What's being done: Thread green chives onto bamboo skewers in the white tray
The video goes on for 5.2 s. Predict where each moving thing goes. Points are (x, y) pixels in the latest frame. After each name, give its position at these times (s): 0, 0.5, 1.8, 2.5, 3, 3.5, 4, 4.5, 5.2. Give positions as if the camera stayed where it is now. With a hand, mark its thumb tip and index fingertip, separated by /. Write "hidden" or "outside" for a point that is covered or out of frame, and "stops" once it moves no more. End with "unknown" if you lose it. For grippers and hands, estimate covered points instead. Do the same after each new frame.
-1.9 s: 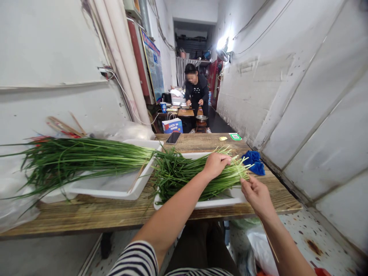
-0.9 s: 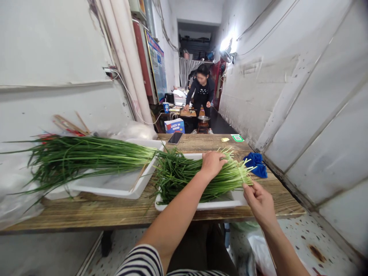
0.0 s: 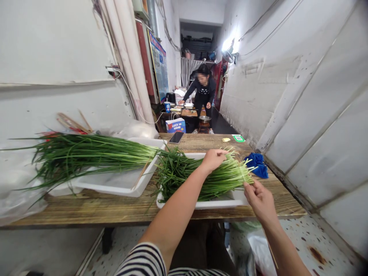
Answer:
left hand: (224, 157)/(228, 153) (234, 160)/(235, 162) (236, 160)/(236, 162) (235, 160)/(235, 161) (235, 160)/(235, 160) (235, 161)/(235, 161) (234, 160)/(235, 161) (235, 160)/(236, 160) (237, 165)/(238, 166)

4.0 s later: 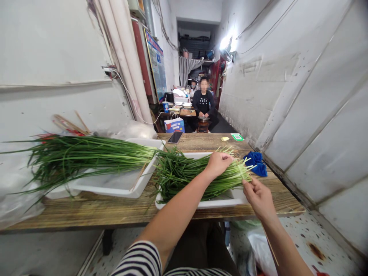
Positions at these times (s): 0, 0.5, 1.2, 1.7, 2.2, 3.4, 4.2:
left hand: (233, 159)/(234, 160) (234, 159)/(235, 160) (236, 164)/(238, 165) (225, 161)/(226, 163) (224, 164)/(225, 163) (223, 159)/(224, 160) (233, 162)/(234, 160)

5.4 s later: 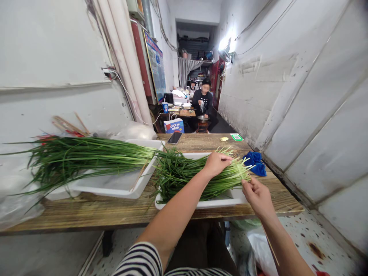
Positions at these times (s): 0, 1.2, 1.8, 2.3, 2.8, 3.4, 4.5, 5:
left hand: (232, 162)/(233, 159) (232, 163)/(233, 161) (226, 162)/(227, 162) (226, 158)/(229, 157) (233, 161)/(234, 161) (232, 160)/(234, 162) (232, 160)/(234, 164) (236, 165)/(232, 172)

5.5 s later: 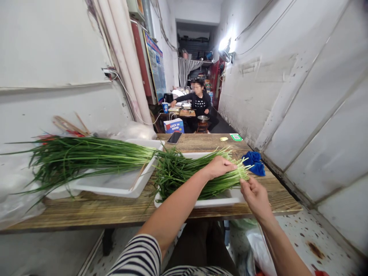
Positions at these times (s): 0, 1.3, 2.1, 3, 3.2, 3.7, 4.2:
left hand: (239, 168)/(234, 174) (220, 165)/(221, 165) (228, 161)/(230, 157) (232, 161)/(234, 163) stops

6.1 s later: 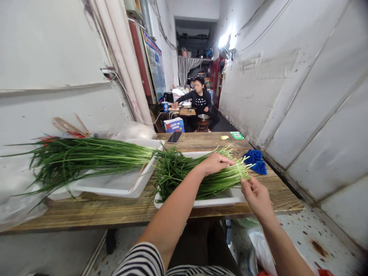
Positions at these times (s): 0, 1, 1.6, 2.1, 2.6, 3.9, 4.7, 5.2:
left hand: (229, 165)/(235, 165) (224, 161)/(225, 162) (228, 157)/(230, 158) (232, 158)/(234, 158) (231, 158)/(233, 157) (231, 159)/(232, 164) (222, 160)/(223, 161) (226, 159)/(228, 159)

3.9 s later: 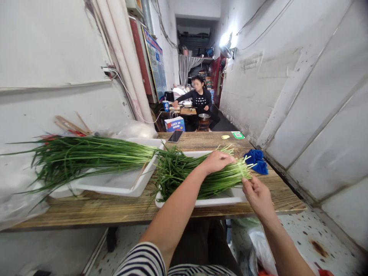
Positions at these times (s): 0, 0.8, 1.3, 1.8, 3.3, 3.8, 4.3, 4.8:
bamboo skewer: (243, 179) (243, 179) (243, 180) (242, 179) (242, 180) (238, 190) (240, 194) (237, 197)
small bunch of green chives: (224, 180) (224, 180) (224, 179) (223, 179) (220, 182) (222, 188) (227, 191) (221, 191)
left hand: (232, 159)/(233, 164) (223, 160)/(224, 161) (227, 159)/(229, 159) (232, 156)/(232, 156) unknown
right hand: (242, 179)/(244, 186) (242, 180)/(244, 187) (242, 179)/(246, 187) (243, 179)/(245, 186) (242, 181)/(247, 191) (240, 191)/(235, 192) (245, 196)/(236, 200) (240, 200)/(234, 197)

